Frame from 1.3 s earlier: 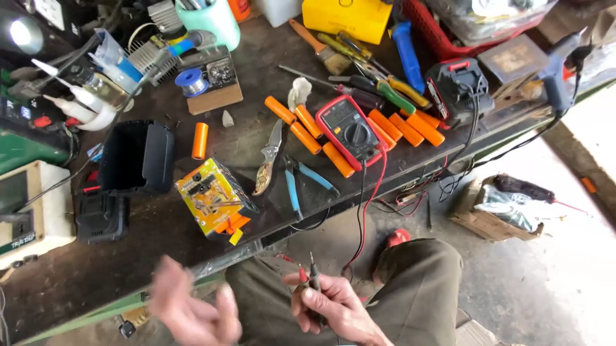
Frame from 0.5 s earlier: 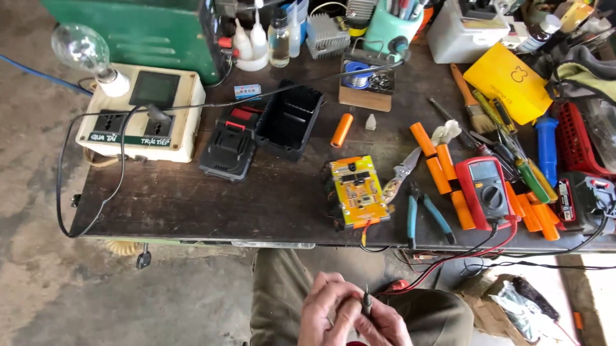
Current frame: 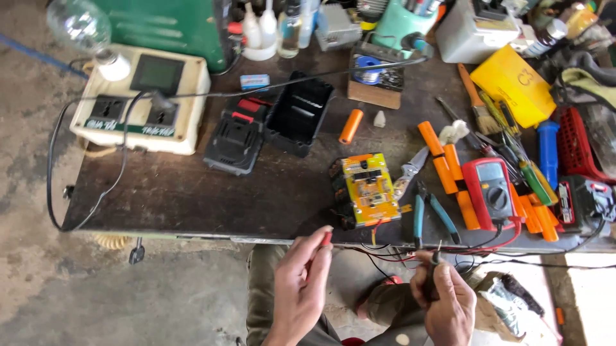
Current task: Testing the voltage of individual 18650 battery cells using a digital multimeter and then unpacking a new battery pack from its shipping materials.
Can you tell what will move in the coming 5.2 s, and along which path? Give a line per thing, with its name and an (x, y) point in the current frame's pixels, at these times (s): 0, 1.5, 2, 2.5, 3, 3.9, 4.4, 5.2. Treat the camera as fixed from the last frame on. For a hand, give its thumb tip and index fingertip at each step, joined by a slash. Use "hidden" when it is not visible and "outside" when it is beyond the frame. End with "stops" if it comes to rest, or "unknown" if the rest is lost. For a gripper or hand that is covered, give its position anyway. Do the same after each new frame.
red digital multimeter: (492, 193) (492, 193) (495, 192) (479, 200) (484, 196) (506, 220) (515, 201) (513, 200)
red test probe: (323, 242) (439, 214) (531, 221) (503, 229) (515, 251) (497, 247) (523, 253) (434, 222)
black test probe: (434, 266) (290, 230) (346, 222) (398, 215) hidden hidden hidden (317, 242)
left hand: (328, 251)/(331, 227) (297, 232)/(294, 223) (446, 271)/(452, 245) (392, 237)/(419, 212) (526, 220)/(493, 165) (543, 230)/(519, 184) (546, 228)/(527, 172) (329, 242)/(322, 228)
right hand: (444, 264)/(420, 254) (452, 222)/(440, 215) (516, 221)/(530, 209) (476, 223)/(502, 223) (501, 239)/(499, 232) (496, 233)/(502, 233) (511, 240)/(523, 238) (436, 228)/(440, 220)

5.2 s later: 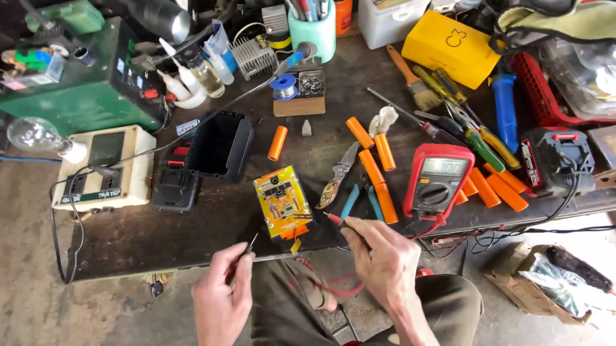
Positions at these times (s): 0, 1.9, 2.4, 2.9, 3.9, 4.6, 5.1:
red test probe: (341, 223) (329, 216) (334, 216) (373, 269) (411, 253) (419, 258) (431, 270)
black test probe: (239, 261) hidden hidden (355, 276) (386, 237) (397, 248) (413, 238)
orange 18650 cell: (277, 143) (277, 143) (277, 143) (277, 143) (298, 123) (367, 275) (377, 259)
right hand: (344, 228)/(347, 219) (335, 218)/(336, 214) (341, 219)/(340, 215) (369, 270)/(367, 279) (386, 253)/(392, 239) (411, 256)/(408, 244) (430, 278)/(433, 247)

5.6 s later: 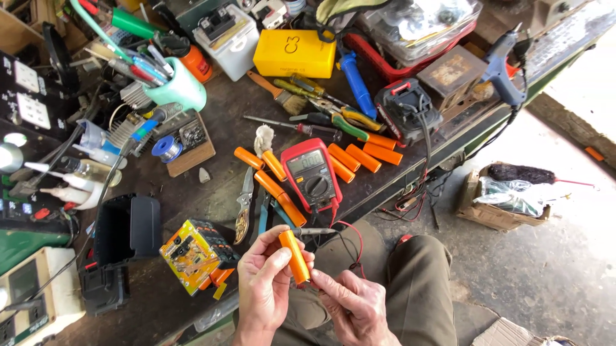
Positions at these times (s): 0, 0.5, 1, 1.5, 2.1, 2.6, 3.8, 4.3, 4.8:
red test probe: (316, 284) (314, 282) (314, 282) (346, 275) (374, 269) (360, 268) (340, 273) (336, 305) (343, 302)
black test probe: (310, 232) (314, 232) (315, 233) (344, 244) (373, 255) (361, 260) (331, 270) (325, 255) (326, 250)
orange 18650 cell: (295, 257) (298, 256) (299, 256) (362, 290) (345, 210) (336, 164) stops
orange 18650 cell: (249, 159) (249, 159) (249, 159) (249, 159) (249, 159) (249, 161) (313, 308) (315, 282) (321, 276)
left hand: (286, 250)/(290, 231) (291, 247)/(293, 230) (293, 246)/(295, 230) (366, 274)/(371, 255) (346, 137)/(344, 133) (243, 157)/(235, 155) (316, 314)/(319, 288) (311, 279)/(309, 261) (316, 274)/(312, 256)
right hand: (322, 293)/(316, 271) (324, 289)/(318, 269) (325, 289)/(319, 271) (341, 275)/(349, 272) (360, 259)/(355, 262) (352, 269)/(354, 264) (354, 264)/(328, 246) (346, 313)/(336, 291) (348, 309)/(343, 286)

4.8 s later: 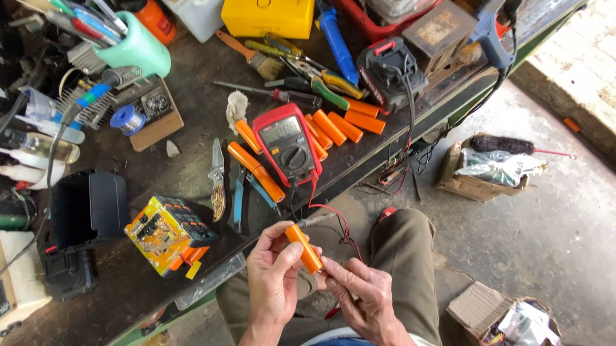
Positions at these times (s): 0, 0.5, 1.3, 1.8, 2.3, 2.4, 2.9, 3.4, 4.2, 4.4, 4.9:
red test probe: (325, 274) (330, 269) (351, 253) (361, 246) (356, 242) (349, 243) (332, 239) (329, 237) (305, 277) stops
black test probe: (308, 222) (314, 220) (346, 227) (362, 231) (355, 228) (347, 231) (325, 233) (312, 236) (286, 225) (286, 222) (291, 221)
orange 18650 cell: (303, 249) (308, 247) (362, 227) hidden hidden hidden hidden hidden hidden hidden hidden
orange 18650 cell: (243, 157) (243, 157) (243, 157) (243, 157) (244, 158) (244, 158) (231, 145) (287, 275) (279, 255) stops
left hand: (297, 247)/(293, 228) (302, 243)/(299, 225) (362, 212)/(368, 189) (318, 112)/(317, 111) (234, 141)/(215, 147) (244, 147)/(227, 148) (231, 139)/(232, 127) (290, 273)/(290, 250) (272, 242)/(272, 231) stops
right hand: (330, 280)/(325, 258) (333, 278)/(328, 256) (333, 244)/(345, 248) (351, 241)/(344, 237) (345, 239)/(340, 227) (337, 242)/(332, 229) (324, 234)/(321, 215) (333, 224)/(317, 211) (309, 282)/(301, 263) stops

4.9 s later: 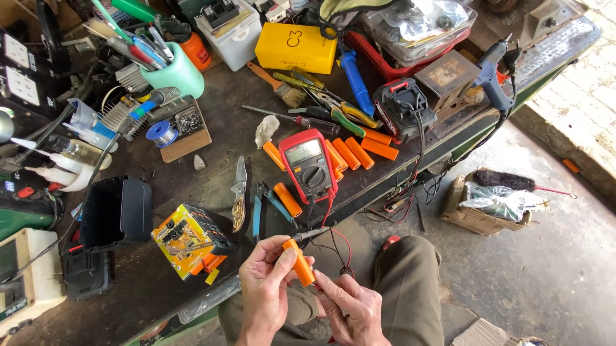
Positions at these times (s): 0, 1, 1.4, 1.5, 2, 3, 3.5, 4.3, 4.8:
red test probe: (319, 286) (327, 282) (336, 285) (339, 285) (342, 279) (336, 277) (321, 291) stops
black test probe: (308, 235) (317, 264) (328, 268) (329, 267) (333, 263) (326, 272) (311, 251) (306, 248) (306, 246)
orange 18650 cell: (298, 262) (288, 236) (260, 179) (266, 184) (281, 177) stops
orange 18650 cell: (274, 156) (274, 156) (274, 156) (274, 156) (271, 148) (312, 312) (301, 281) (300, 273) (300, 271)
left hand: (292, 252)/(292, 241) (292, 224)/(294, 218) (264, 177)/(264, 167) (264, 176)/(261, 171) (272, 148)/(256, 147) (315, 315)/(316, 288) (298, 276)/(298, 258) (294, 269)/(292, 252) (293, 268)/(292, 250)
right hand: (321, 293)/(318, 272) (314, 277)/(310, 270) (324, 279)/(320, 272) (325, 278)/(322, 271) (330, 272)/(324, 264) (335, 268)/(322, 256) (337, 299)/(323, 279) (322, 304)/(321, 282) (323, 299)/(320, 281)

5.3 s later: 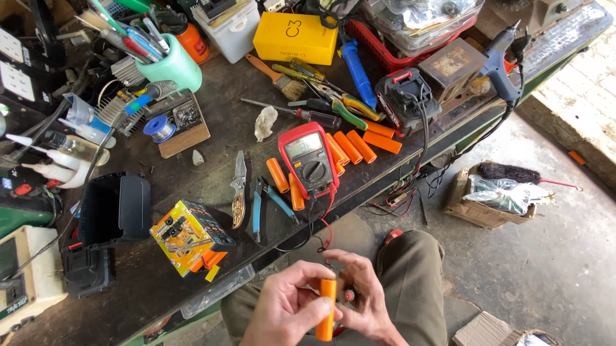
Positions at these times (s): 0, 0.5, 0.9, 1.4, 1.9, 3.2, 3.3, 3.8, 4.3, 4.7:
red test probe: (345, 296) (340, 286) (344, 286) (348, 278) (327, 262) (303, 291) (302, 292) (303, 290) (301, 296) (278, 309)
black test probe: (330, 270) (330, 271) (333, 270) (336, 266) (312, 260) (291, 240) (294, 241) (297, 239) (286, 250) (263, 303)
orange 18650 cell: (326, 309) (268, 193) (271, 177) (278, 168) stops
orange 18650 cell: (296, 191) (296, 191) (296, 191) (286, 187) (282, 285) (277, 268) (279, 270) (280, 268) (265, 282) outside
left hand: (331, 299)/(334, 281) (276, 188)/(262, 174) (290, 195)/(275, 171) (296, 212)/(279, 169) (295, 297)/(292, 269) (279, 263)/(278, 247) (279, 264)/(278, 248) (280, 261)/(279, 246) (276, 269)/(275, 259) (245, 337)/(247, 320)
right hand: (330, 313)/(334, 265) (323, 283)/(321, 279) (326, 282)/(325, 277) (330, 275)/(327, 266) (336, 250)/(313, 241) (304, 298)/(299, 277) (303, 297)/(298, 277) (306, 295)/(301, 277) (305, 305)/(297, 286) (265, 319)/(263, 291)

